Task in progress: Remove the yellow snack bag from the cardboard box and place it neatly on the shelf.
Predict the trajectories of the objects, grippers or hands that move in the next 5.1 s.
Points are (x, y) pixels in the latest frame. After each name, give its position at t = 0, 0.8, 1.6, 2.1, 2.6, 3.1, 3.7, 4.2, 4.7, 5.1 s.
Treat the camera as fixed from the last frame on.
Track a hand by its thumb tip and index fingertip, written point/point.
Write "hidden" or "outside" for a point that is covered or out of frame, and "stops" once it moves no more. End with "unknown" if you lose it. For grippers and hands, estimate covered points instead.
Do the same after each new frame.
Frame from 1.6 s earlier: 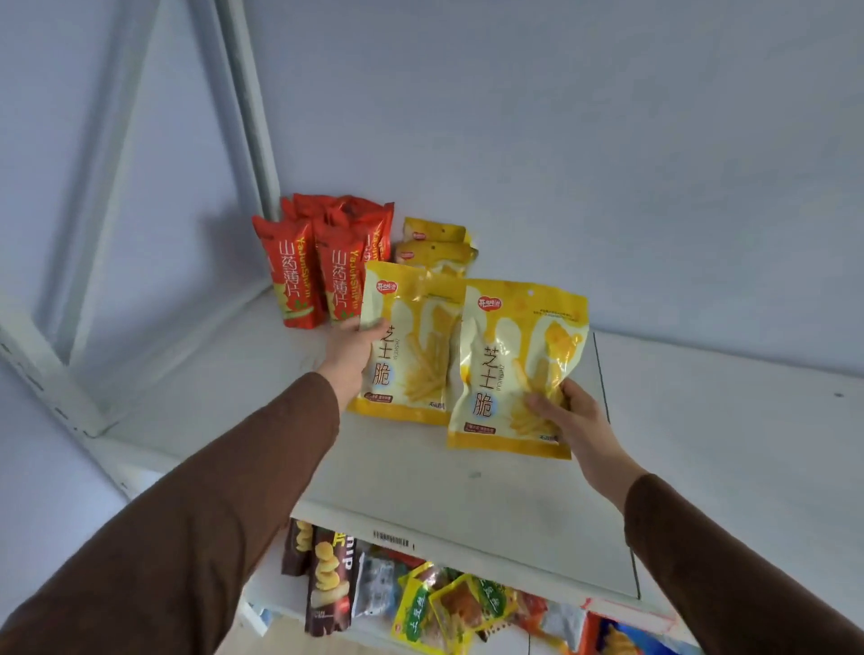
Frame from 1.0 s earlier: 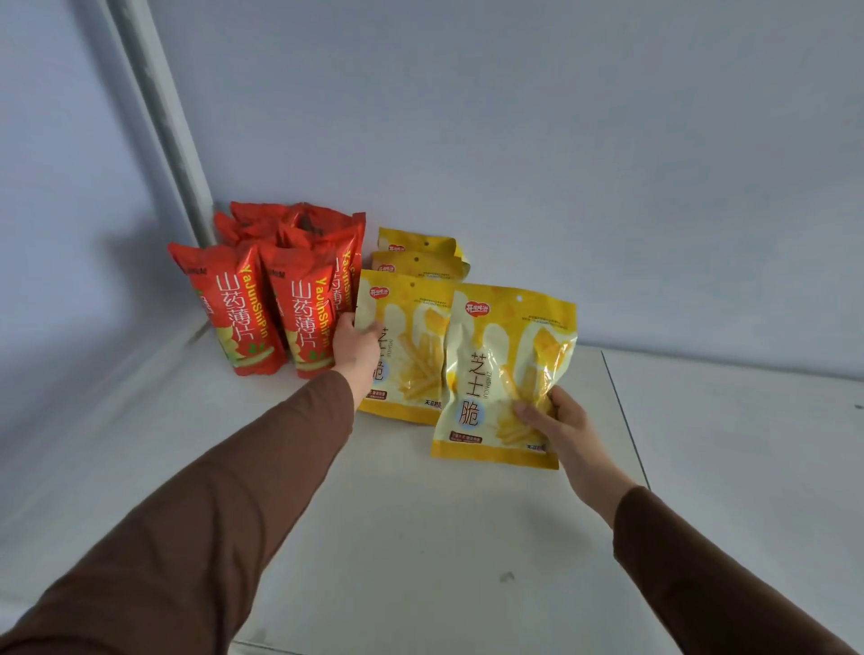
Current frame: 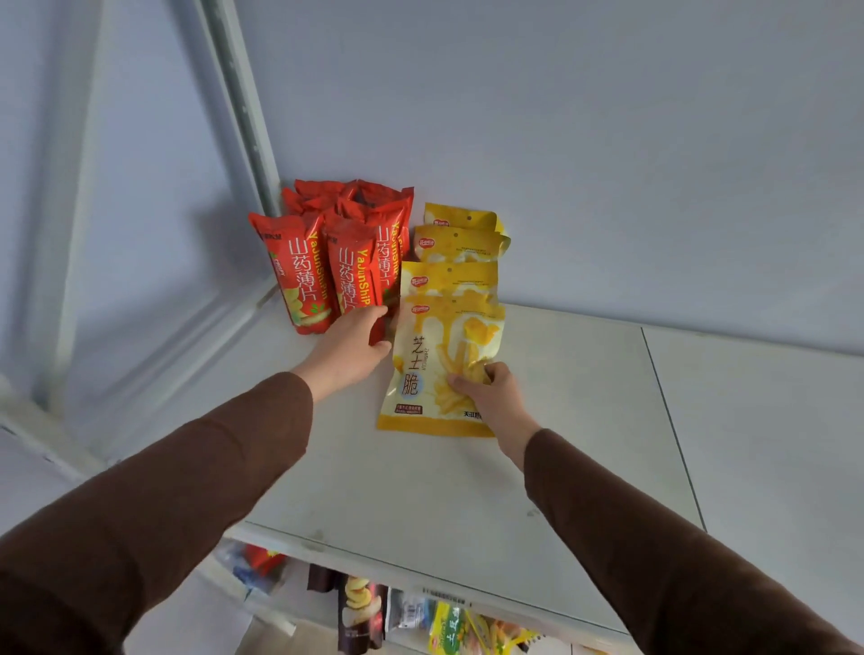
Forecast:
yellow snack bag: (441, 367) (440, 348) (442, 316) stops
left hand: (388, 340)/(384, 306) (392, 358)/(383, 325) (380, 394)/(366, 354) outside unknown
right hand: (448, 373)/(472, 370) (449, 359)/(479, 351) (464, 383)/(478, 356) outside outside outside outside outside outside outside

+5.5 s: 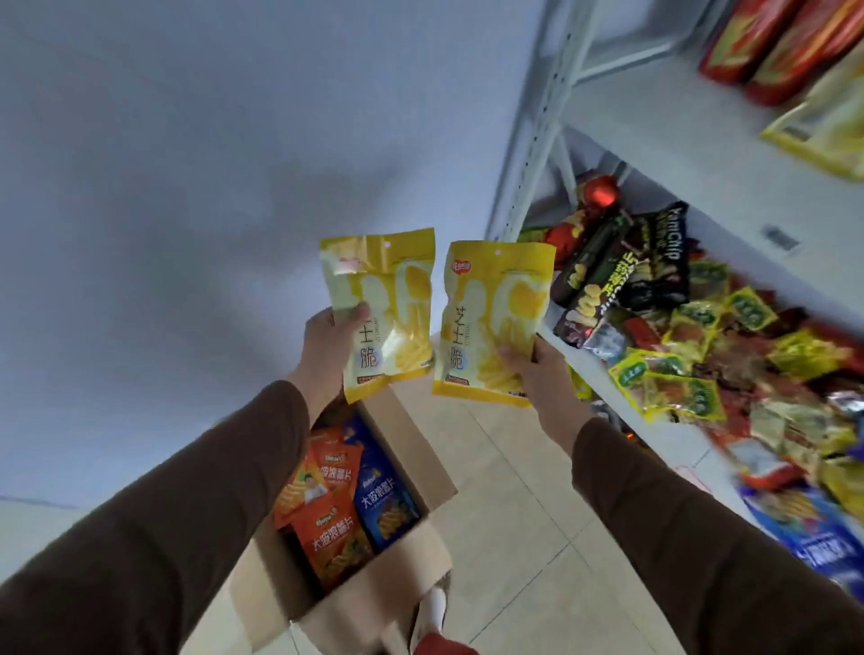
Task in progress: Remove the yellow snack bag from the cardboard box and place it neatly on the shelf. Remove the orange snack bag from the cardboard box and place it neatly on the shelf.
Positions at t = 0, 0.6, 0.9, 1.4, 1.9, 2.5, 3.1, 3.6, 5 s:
yellow snack bag: (382, 312) (784, 165) (853, 131) (862, 114) (847, 107) outside outside outside hidden
yellow snack bag: (493, 321) outside outside outside outside (836, 141) (839, 139) outside hidden
left hand: (372, 311)/(372, 316) (754, 144)/(746, 156) (824, 103)/(817, 118) (835, 102)/(835, 103) (835, 100)/(819, 98) (773, 103)/(775, 87) (781, 110)/(783, 97) (734, 132)/(734, 113) (268, 507)/(255, 496)
right hand: (498, 346)/(500, 332) outside outside outside outside (839, 148)/(829, 168) (857, 147)/outside (821, 149)/(837, 125) (352, 503)/(358, 481)

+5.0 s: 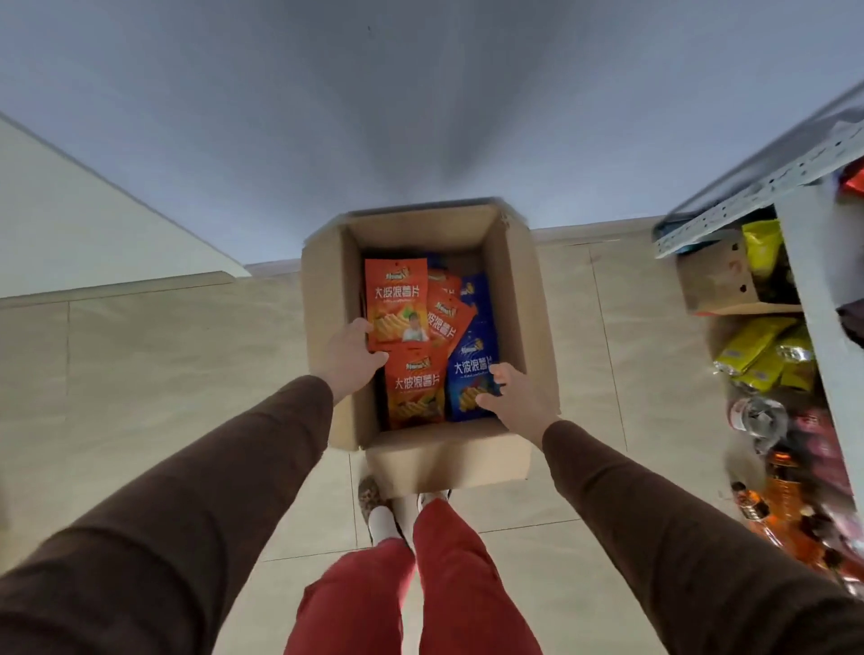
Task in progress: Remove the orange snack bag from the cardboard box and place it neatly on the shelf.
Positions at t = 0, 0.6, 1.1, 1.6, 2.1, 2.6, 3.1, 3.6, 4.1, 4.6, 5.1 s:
orange snack bag: (397, 300) (397, 300) (409, 298) (409, 303) (415, 302) (418, 302) (424, 299) (425, 299) (407, 271) (596, 150) hidden
orange snack bag: (414, 386) (414, 386) (408, 385) (414, 382) (425, 376) (425, 377) (424, 376) (424, 374) (442, 353) (724, 299) hidden
left hand: (385, 352)/(373, 329) (394, 309)/(388, 296) (406, 312)/(375, 283) (397, 308)/(379, 289) (415, 311)/(384, 288) (407, 304)/(391, 287) (409, 299)/(394, 282) (429, 299)/(395, 275) (412, 279)/(405, 273) (571, 170)/(559, 162) unknown
right hand: (478, 395)/(489, 370) (430, 393)/(443, 386) (418, 404)/(432, 392) (426, 406)/(429, 404) (433, 399)/(438, 393) (433, 398)/(439, 394) (434, 398)/(441, 393) (434, 397)/(439, 393) (447, 386)/(448, 377) (715, 338)/(719, 320) unknown

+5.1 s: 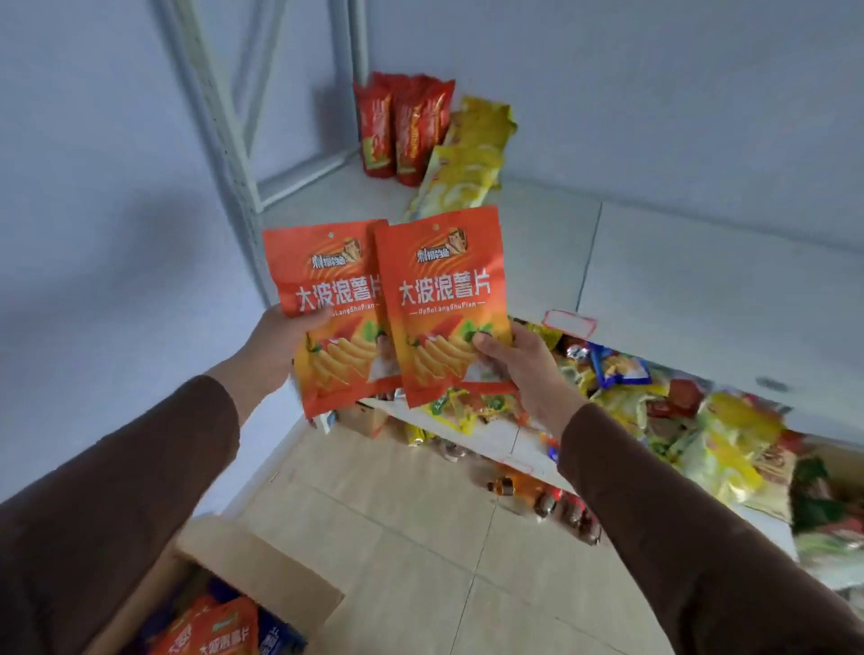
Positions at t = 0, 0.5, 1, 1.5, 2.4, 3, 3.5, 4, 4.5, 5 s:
orange snack bag: (333, 315) (533, 217) (550, 162) (546, 154) (557, 119) stops
orange snack bag: (447, 305) (653, 218) (628, 172) (600, 176) (552, 167) (539, 164) stops
left hand: (338, 310)/(334, 300) (526, 203)/(522, 206) (544, 147)/(541, 150) (540, 143)/(540, 144) (526, 152)/(525, 139) (520, 166)/(522, 156) (510, 169)/(511, 155) (453, 221)/(447, 200) (267, 443)/(246, 417) outside
right hand: (472, 342)/(474, 338) (661, 251)/(658, 250) (637, 196)/(637, 201) (609, 198)/(608, 201) (556, 186)/(556, 191) (550, 181)/(551, 184) (553, 170)/(567, 162) (504, 223)/(501, 204) (342, 405)/(327, 375) (184, 651)/(187, 610)

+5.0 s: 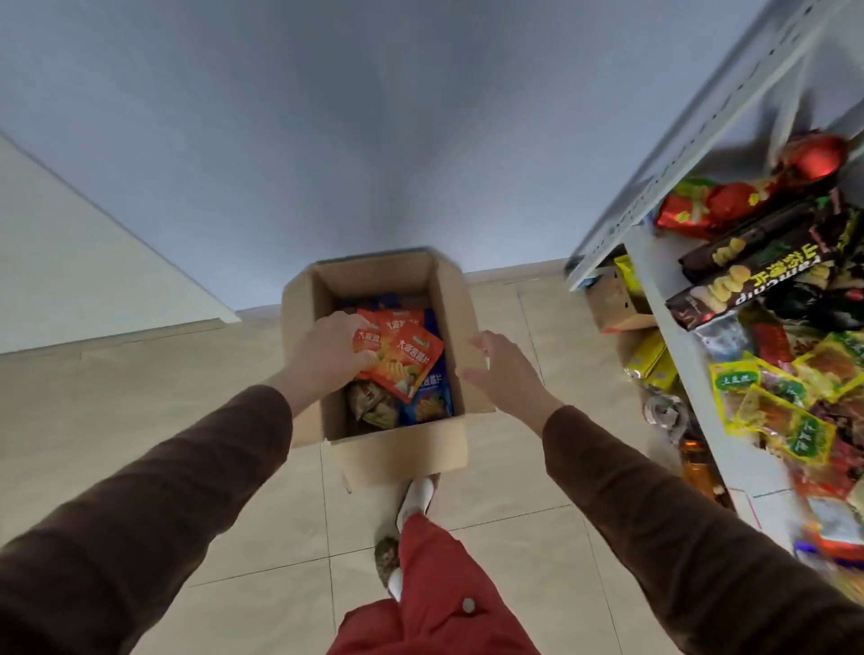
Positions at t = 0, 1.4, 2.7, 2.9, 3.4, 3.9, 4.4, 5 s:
orange snack bag: (401, 321) (396, 320) outside outside outside outside outside outside
orange snack bag: (404, 359) (410, 362) outside outside outside outside outside outside
left hand: (377, 353)/(367, 326) (407, 328)/(392, 333) outside outside outside outside outside outside
right hand: (458, 367)/(469, 341) (398, 373)/(412, 377) outside outside outside outside outside outside

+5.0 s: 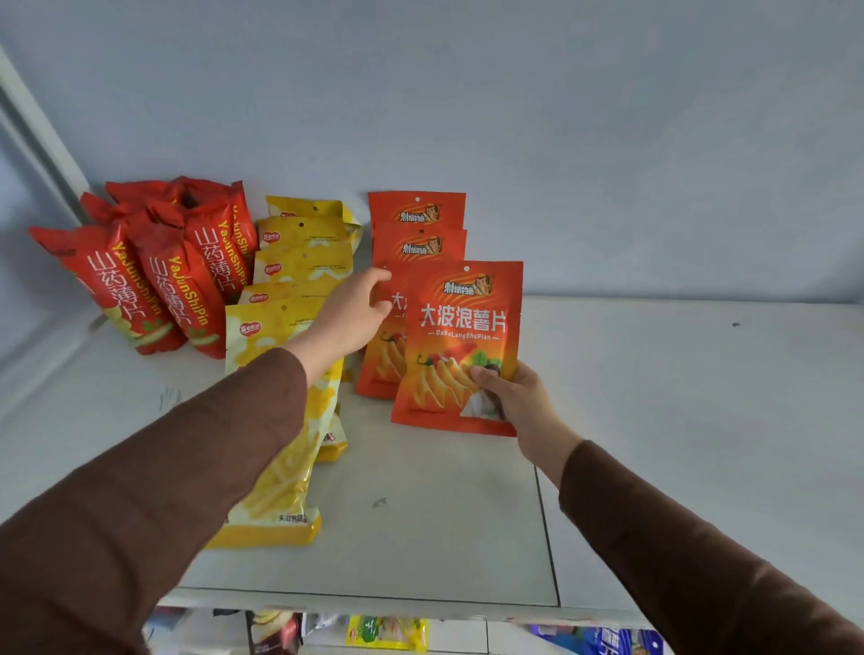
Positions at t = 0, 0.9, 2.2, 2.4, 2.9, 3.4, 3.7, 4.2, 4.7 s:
orange snack bag: (459, 346) (426, 368) (394, 333) (394, 333) (394, 333) hidden hidden hidden hidden
left hand: (388, 298)/(385, 268) (363, 358)/(364, 327) (283, 489)/(265, 433) outside/(202, 632) unknown
right hand: (469, 368)/(475, 361) (447, 387)/(460, 363) (376, 478)/(365, 435) (354, 643)/(324, 582) outside outside outside outside outside

